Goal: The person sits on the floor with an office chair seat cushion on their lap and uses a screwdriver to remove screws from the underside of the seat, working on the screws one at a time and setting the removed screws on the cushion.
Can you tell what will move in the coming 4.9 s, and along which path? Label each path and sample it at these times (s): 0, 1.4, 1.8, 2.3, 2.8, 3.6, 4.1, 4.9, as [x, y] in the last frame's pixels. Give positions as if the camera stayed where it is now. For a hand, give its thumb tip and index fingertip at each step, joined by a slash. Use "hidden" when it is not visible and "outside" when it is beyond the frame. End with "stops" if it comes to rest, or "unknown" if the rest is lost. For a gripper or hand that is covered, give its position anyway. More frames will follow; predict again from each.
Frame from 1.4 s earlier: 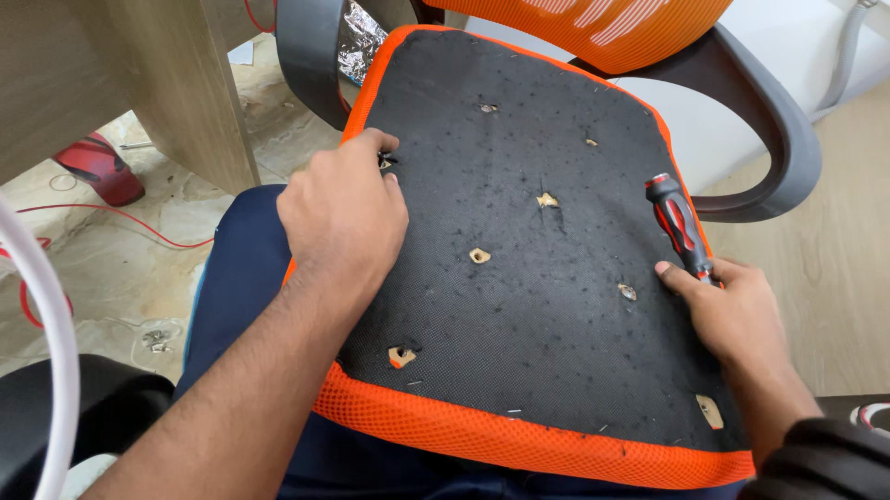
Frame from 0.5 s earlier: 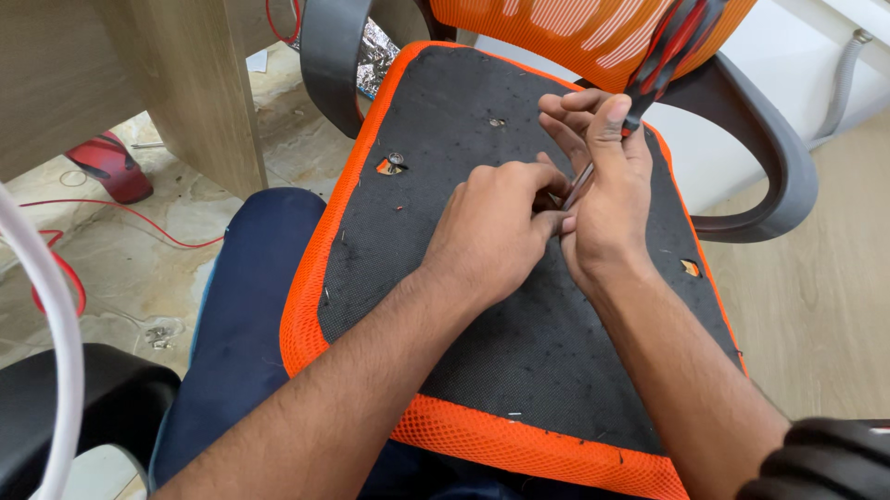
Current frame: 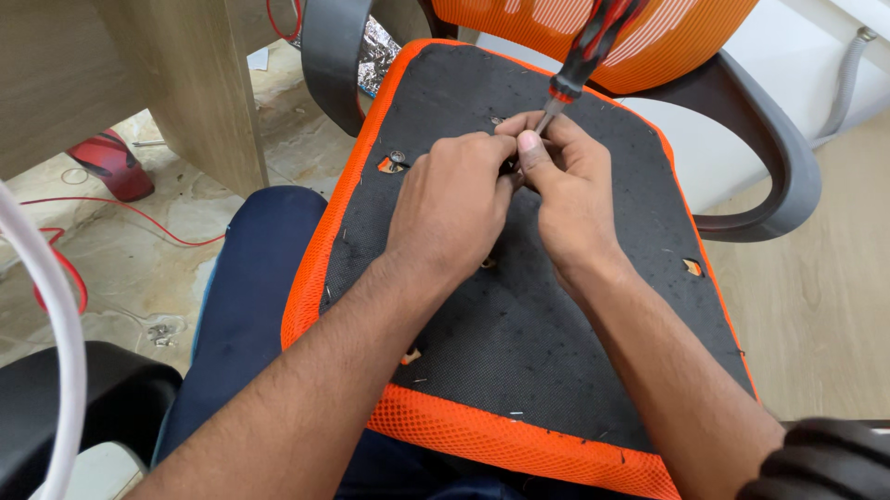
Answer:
red and black screwdriver: [572, 78] [490, 53] [484, 53] [485, 52] [486, 53] [455, 44] [447, 44] [446, 49]
orange and black seat cushion: [520, 269] [536, 256] stops
left hand: [512, 167]/[511, 164] [405, 166]/[404, 140] [399, 167]/[397, 133] [400, 169]/[398, 136] [413, 156]/[405, 153] [415, 158]/[402, 149] [418, 157]/[406, 154] [415, 162]/[405, 158]
right hand: [524, 133]/[503, 129] [439, 109]/[427, 121] [435, 111]/[427, 116] [430, 108]/[426, 115] [417, 116]/[426, 114] [431, 107]/[420, 64] [425, 110]/[417, 67] [426, 118]/[411, 79]

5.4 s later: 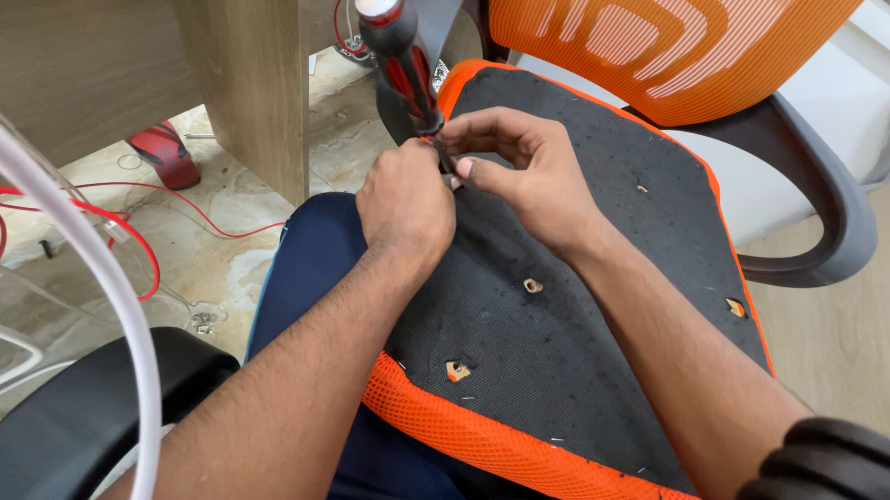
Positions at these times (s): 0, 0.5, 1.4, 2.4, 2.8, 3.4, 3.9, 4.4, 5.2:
red and black screwdriver: [416, 94] [467, 82] [531, 77] [536, 75] [538, 85] [514, 74] [523, 80] [517, 82] [530, 86]
left hand: [447, 173]/[440, 177] [448, 172]/[446, 181] [463, 177]/[459, 170] [461, 186]/[455, 175] [464, 188]/[448, 154] [460, 193]/[435, 146] [459, 191]/[437, 145] [459, 192]/[437, 154] [456, 189]/[437, 158]
right hand: [470, 167]/[452, 129] [473, 123]/[461, 66] [481, 132]/[487, 104] [480, 133]/[489, 115] [471, 143]/[480, 117] [471, 144]/[472, 127] [467, 145]/[473, 128] [475, 146]/[474, 115] [475, 148]/[475, 127]

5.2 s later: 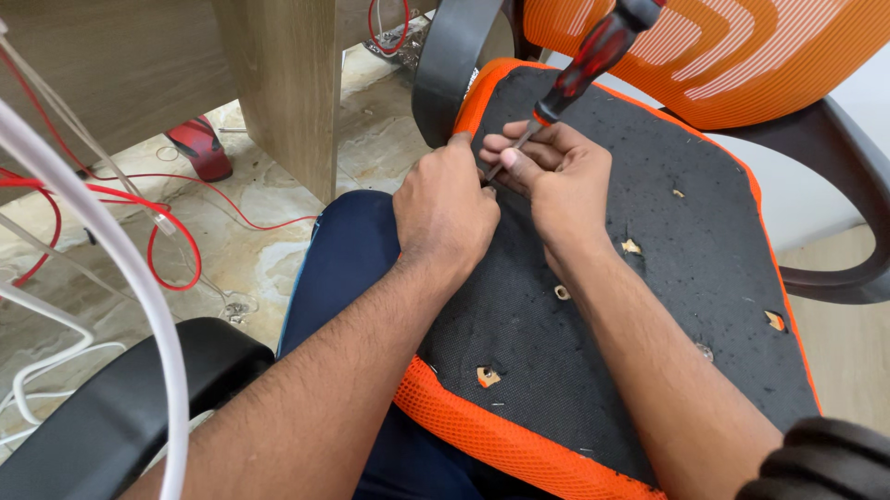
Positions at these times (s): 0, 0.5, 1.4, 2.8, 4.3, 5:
red and black screwdriver: [567, 87] [565, 87] [555, 89] [545, 86] [538, 84] [524, 84]
left hand: [485, 190]/[468, 158] [483, 190]/[469, 155] [491, 185]/[489, 153] [486, 187]/[487, 173] [484, 189]/[482, 178] [482, 189]/[481, 181]
right hand: [508, 149]/[508, 128] [502, 146]/[510, 133] [515, 154]/[517, 128] [564, 39]/outside [551, 43]/[543, 15] [527, 48]/[528, 15]

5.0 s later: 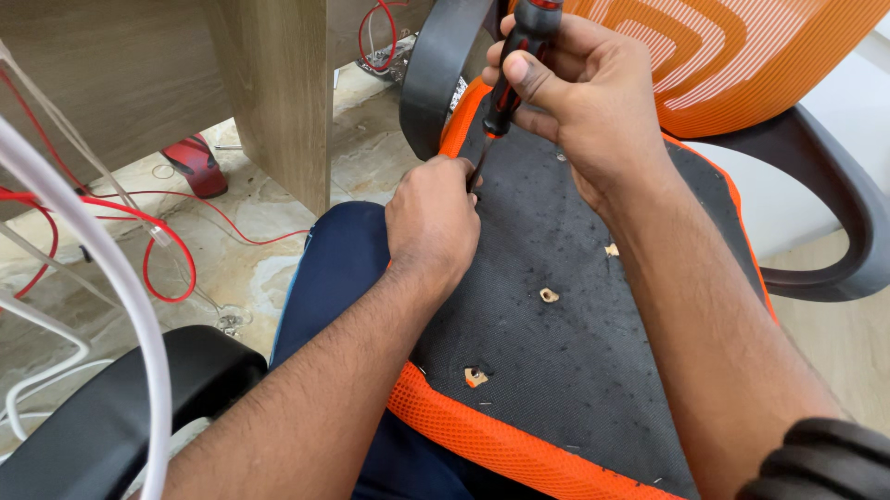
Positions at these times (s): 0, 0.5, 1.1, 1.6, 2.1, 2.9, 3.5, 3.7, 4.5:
red and black screwdriver: [506, 94] [517, 94] [504, 99] [520, 96] [504, 92] [574, 146] [741, 260] [729, 254] [778, 277]
orange and black seat cushion: [587, 293] [587, 294] [585, 292] [586, 293] [586, 294] [587, 297] [579, 280] [575, 274] [568, 282]
left hand: [471, 196]/[471, 187] [473, 196]/[473, 186] [471, 193]/[472, 188] [473, 197]/[468, 186] [485, 178]/[470, 185] [506, 195]/[487, 191] [523, 227]/[513, 174] [534, 228]/[511, 160] [588, 218]/[559, 151]
right hand: [507, 60]/[507, 29] [530, 59]/[513, 23] [527, 77]/[500, 32] [547, 73]/[523, 41] [513, 70]/[495, 41] [550, 153]/[560, 126] [774, 227]/[739, 243] [754, 224]/[720, 243] [750, 260]/[767, 263]

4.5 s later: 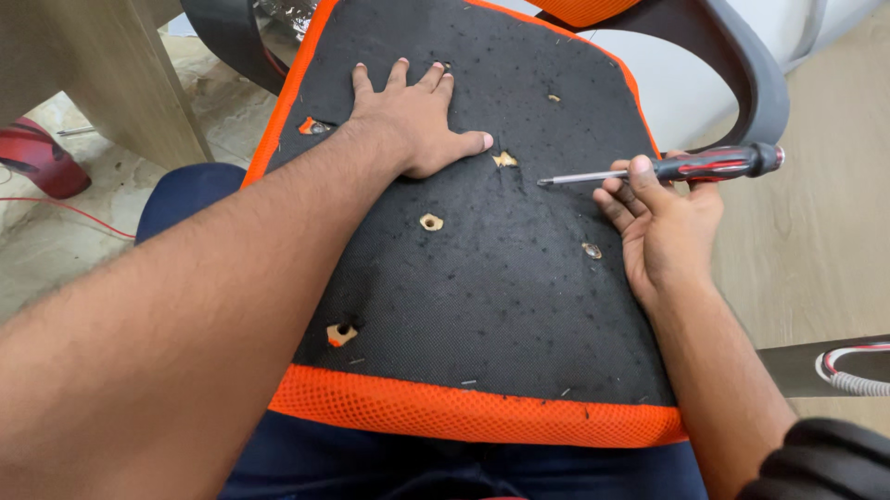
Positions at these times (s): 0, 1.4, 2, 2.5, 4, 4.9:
red and black screwdriver: [672, 169] [636, 59] [544, 1] outside outside outside
orange and black seat cushion: [476, 215] [490, 228] [496, 216] [493, 218] stops
left hand: [483, 142]/[444, 74] [476, 138]/[453, 89] [482, 140]/[449, 76] [480, 145]/[444, 78] [479, 144]/[451, 82] [479, 144]/[454, 83]
right hand: [643, 157]/[662, 157] [593, 61]/[631, 56] [491, 44]/[498, 32] [466, 52]/[466, 50] [463, 56]/[465, 43] [462, 61]/[477, 47]

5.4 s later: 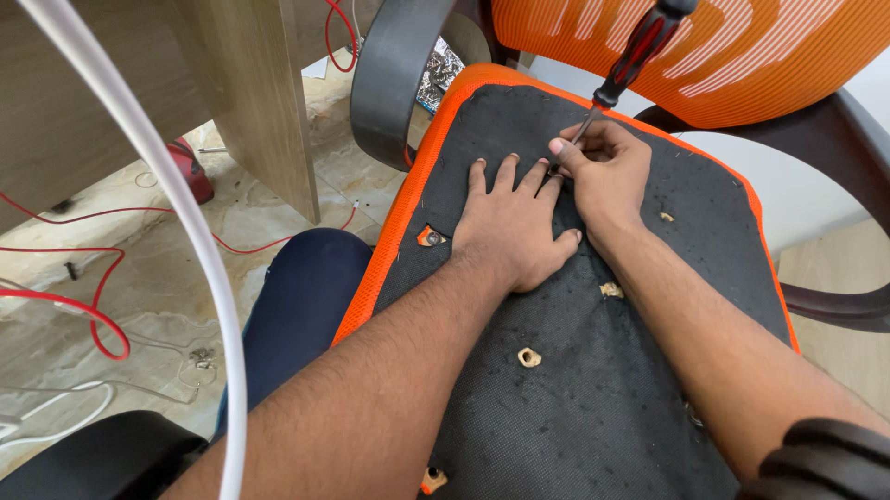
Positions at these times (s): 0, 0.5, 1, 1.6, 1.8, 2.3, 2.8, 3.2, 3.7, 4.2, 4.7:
red and black screwdriver: [620, 78] [614, 74] [623, 77] [611, 76] [617, 73] [596, 72] [622, 80] [629, 79] [644, 81] [639, 81] [632, 80]
right hand: [559, 144]/[568, 136] [565, 138]/[566, 134] [562, 136]/[567, 139] [559, 141]/[568, 134] [568, 142]/[575, 121] [560, 139]/[566, 130] [566, 135]/[572, 130] [579, 133]/[575, 122] [574, 128]/[585, 131] stops

